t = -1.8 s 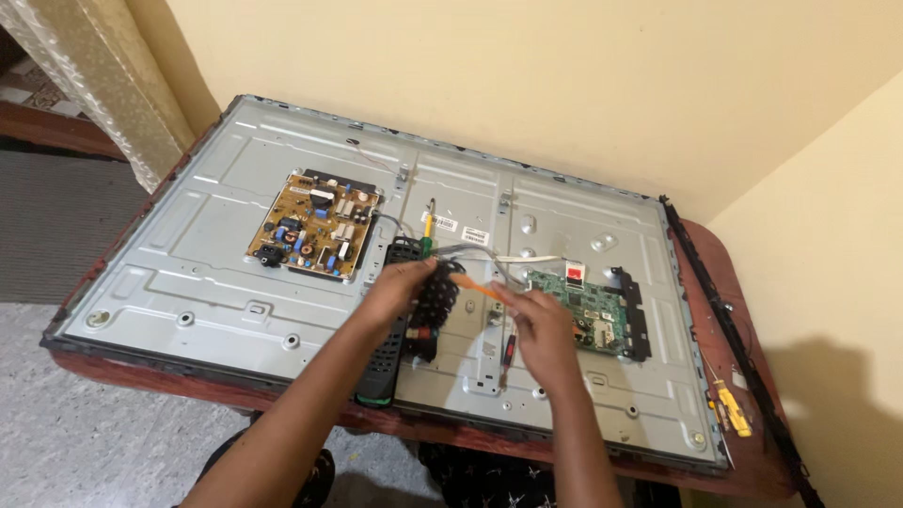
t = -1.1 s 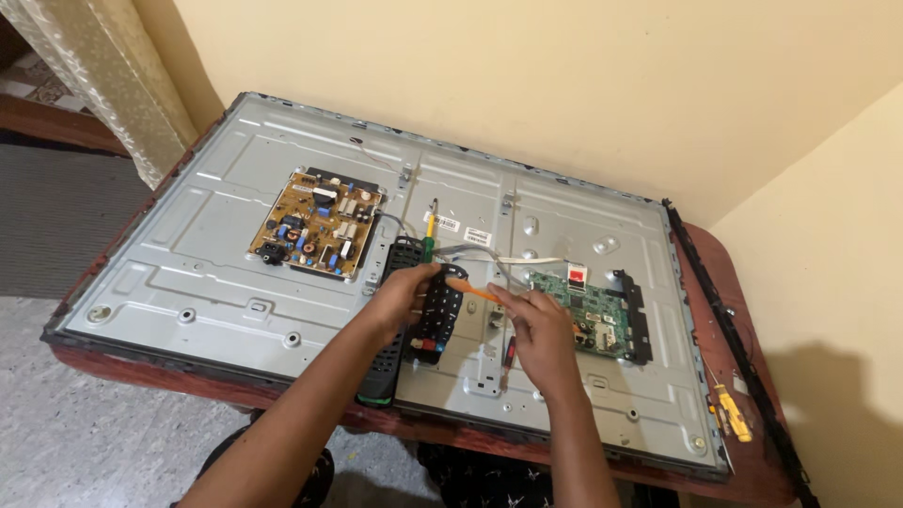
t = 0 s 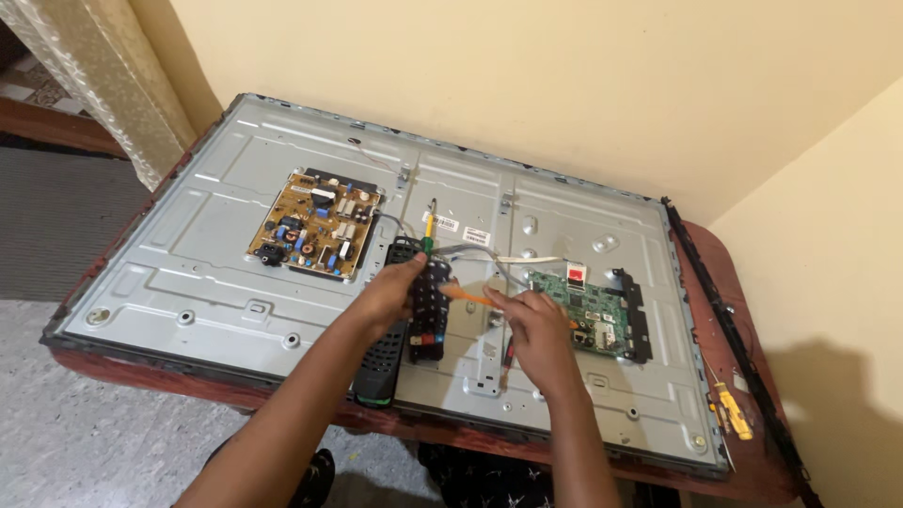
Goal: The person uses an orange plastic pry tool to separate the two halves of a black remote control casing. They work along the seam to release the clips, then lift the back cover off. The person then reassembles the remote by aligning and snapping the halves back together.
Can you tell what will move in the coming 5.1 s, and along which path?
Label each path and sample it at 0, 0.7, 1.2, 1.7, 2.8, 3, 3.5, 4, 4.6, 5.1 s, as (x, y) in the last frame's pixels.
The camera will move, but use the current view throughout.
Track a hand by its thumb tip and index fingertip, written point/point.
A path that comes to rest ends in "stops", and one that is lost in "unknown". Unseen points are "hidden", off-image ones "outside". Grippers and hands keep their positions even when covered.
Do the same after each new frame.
orange toothbrush: (497, 303) (495, 303) (493, 302) (496, 310) (490, 310) (503, 307) (492, 308) (480, 312) (495, 305) (496, 306)
left hand: (420, 258)/(445, 281) (427, 260)/(448, 286) (445, 279)/(461, 280) (429, 270)/(450, 284) (433, 272)/(447, 285) (422, 264)/(448, 283) (429, 264)/(451, 280) (437, 269)/(460, 279) stops
right hand: (505, 315)/(482, 288) (506, 312)/(482, 293) (502, 317)/(478, 285) (501, 315)/(496, 300) (492, 314)/(484, 305) (509, 313)/(501, 299) (498, 315)/(489, 301) (483, 316)/(476, 305) (496, 309)/(489, 295) (499, 312)/(491, 300)

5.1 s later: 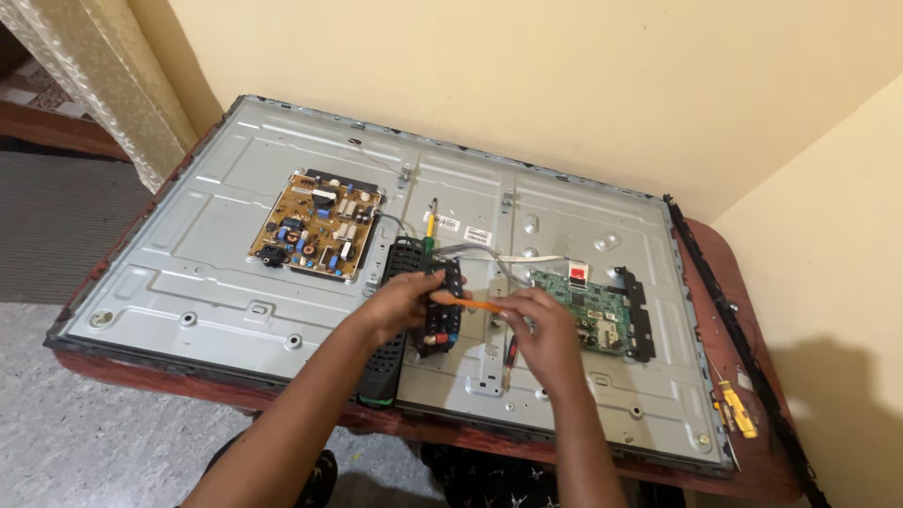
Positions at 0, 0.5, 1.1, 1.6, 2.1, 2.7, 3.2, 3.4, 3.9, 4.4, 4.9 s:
orange toothbrush: (495, 308) (486, 310) (498, 303) (482, 310) (496, 302) (504, 297) (489, 303) (511, 297) (522, 294) (487, 300) (496, 296)
left hand: (440, 274)/(459, 287) (441, 267)/(465, 277) (426, 254)/(455, 270) (437, 263)/(461, 269) (429, 254)/(459, 280) (437, 260)/(461, 286) (443, 267)/(460, 294) (438, 266)/(457, 290) (427, 262)/(452, 282) stops
right hand: (498, 314)/(490, 302) (487, 315)/(478, 305) (504, 310)/(497, 294) (486, 315)/(477, 301) (503, 306)/(495, 297) (511, 306)/(502, 294) (498, 309)/(488, 296) (518, 302)/(508, 290) (529, 299)/(523, 289) (497, 306)/(490, 293) (501, 302)/(494, 294)

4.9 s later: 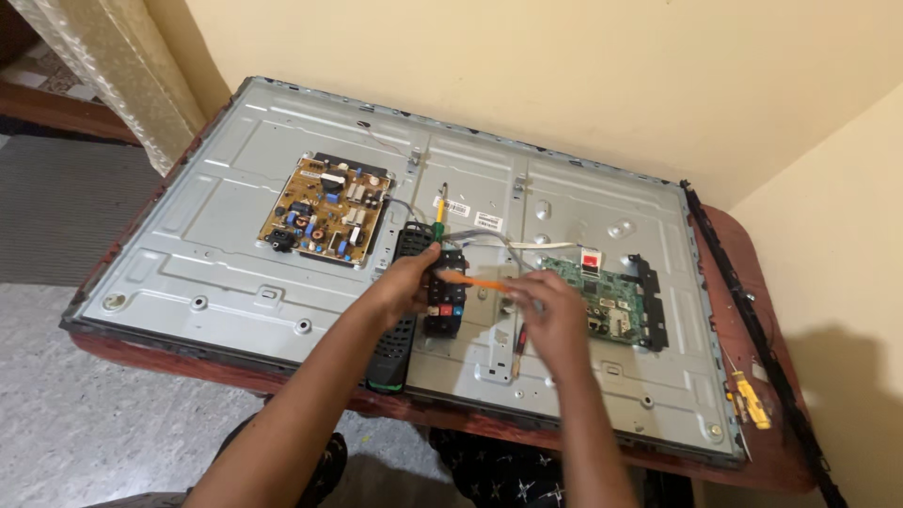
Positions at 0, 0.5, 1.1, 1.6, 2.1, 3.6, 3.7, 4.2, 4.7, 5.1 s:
orange toothbrush: (502, 286) (521, 278) (453, 306) (447, 299) (449, 303) (471, 290) (484, 287) (504, 286) (498, 294) (489, 300)
black rubber remote keypad: (447, 292) (437, 272) (429, 268) (430, 261) (423, 259) (452, 300) (444, 300) (444, 269) stops
left hand: (435, 245)/(457, 269) (412, 233)/(446, 253) (400, 229)/(436, 230) (404, 239)/(442, 240) (397, 236)/(435, 234) (433, 248)/(467, 258) (428, 240)/(464, 250) (423, 243)/(461, 247) (428, 242)/(462, 255) (427, 242)/(462, 255)
right hand: (507, 292)/(500, 284) (528, 289)/(523, 266) (452, 319)/(447, 286) (450, 317)/(442, 281) (454, 318)/(443, 288) (472, 304)/(467, 272) (498, 307)/(481, 271) (523, 302)/(500, 281) (514, 306)/(495, 289) (505, 308)/(481, 295)

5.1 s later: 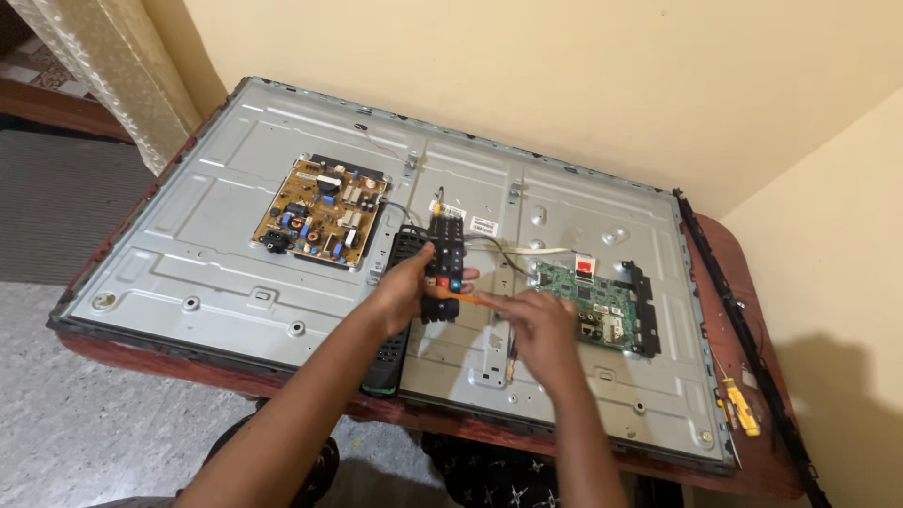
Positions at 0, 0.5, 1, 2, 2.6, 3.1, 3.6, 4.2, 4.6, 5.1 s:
orange toothbrush: (488, 302) (489, 302) (505, 295) (478, 294) (474, 292) (489, 303) (501, 304) stops
black rubber remote keypad: (444, 270) (451, 287) (453, 300) (457, 280) (459, 279) (447, 294) (437, 289) (453, 277) (446, 286) (443, 285)
left hand: (427, 244)/(462, 257) (443, 255)/(461, 261) (449, 254)/(478, 265) (434, 246)/(469, 251) (435, 243)/(473, 246) (438, 250)/(473, 269) (431, 248)/(464, 267) (444, 249)/(463, 246) (434, 250)/(469, 260) (430, 250)/(466, 263)
right hand: (505, 311)/(481, 297) (506, 313)/(481, 295) (512, 303)/(495, 272) (480, 311)/(478, 273) (479, 308)/(475, 271) (502, 315)/(484, 293) (518, 319)/(496, 296) (501, 310)/(490, 278) (512, 311)/(497, 287) (517, 318)/(495, 298)

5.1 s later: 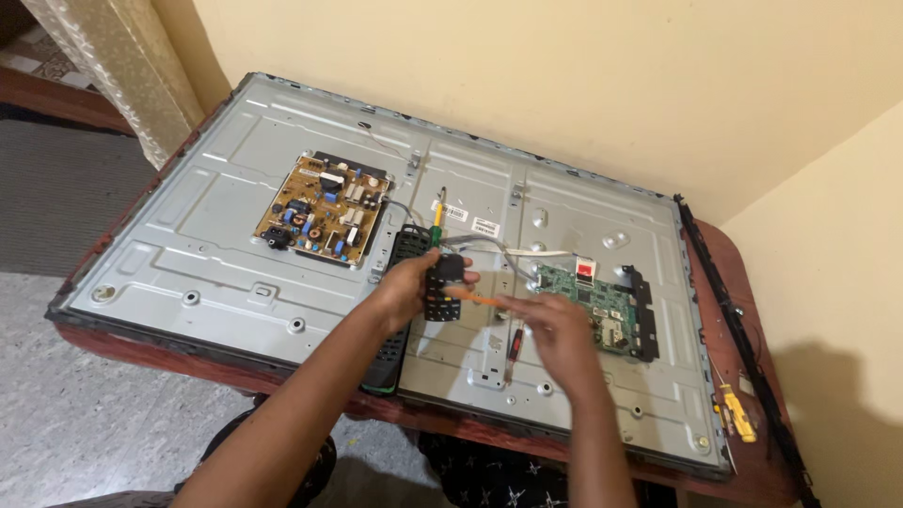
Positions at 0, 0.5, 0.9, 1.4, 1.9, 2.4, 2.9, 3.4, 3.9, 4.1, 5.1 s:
orange toothbrush: (504, 305) (484, 306) (485, 304) (501, 296) (502, 298) (490, 304) (506, 297) (473, 304) (458, 305) stops
black rubber remote keypad: (444, 285) (446, 286) (447, 287) (442, 278) (433, 273) (447, 276) (440, 250) (448, 256) (446, 255) (450, 256) (442, 248)
left hand: (433, 249)/(468, 263) (439, 250)/(474, 267) (438, 250)/(474, 265) (432, 244)/(466, 258) (420, 236)/(458, 248) (441, 247)/(463, 248) (429, 239)/(447, 222) (450, 258)/(466, 255) (441, 257)/(455, 243) (444, 257)/(457, 244) (436, 249)/(446, 233)
right hand: (518, 319)/(497, 299) (498, 314)/(478, 299) (503, 311)/(483, 295) (514, 308)/(494, 292) (518, 311)/(497, 288) (508, 314)/(487, 296) (509, 310)/(501, 278) (460, 316)/(482, 273) (447, 325)/(467, 284) stops

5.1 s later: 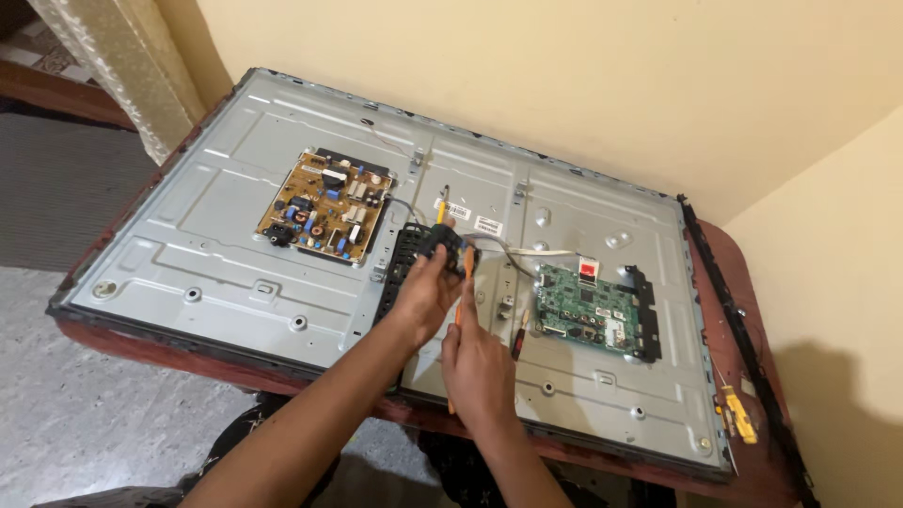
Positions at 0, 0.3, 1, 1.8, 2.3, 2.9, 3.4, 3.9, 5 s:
orange toothbrush: (461, 310) (458, 314) (480, 308) (456, 313) (481, 300) (456, 315) (467, 311) (470, 311) (541, 288)
black rubber remote keypad: (447, 247) (440, 248) (454, 258) (431, 248) (455, 258) (431, 246) (436, 250) (437, 253) (488, 306)
left hand: (441, 248)/(451, 232) (455, 256)/(455, 265) (464, 276)/(474, 263) (447, 261)/(456, 262) (464, 264)/(467, 270) (445, 262)/(452, 251) (454, 263)/(456, 273) (453, 267)/(454, 276) (488, 277)/(492, 252)
right hand: (453, 328)/(475, 281) (450, 328)/(470, 280) (465, 323)/(490, 277) (443, 333)/(464, 286) (471, 316)/(496, 272) (445, 334)/(467, 286) (457, 326)/(476, 286) (460, 327)/(479, 285) (519, 295)/(523, 279)

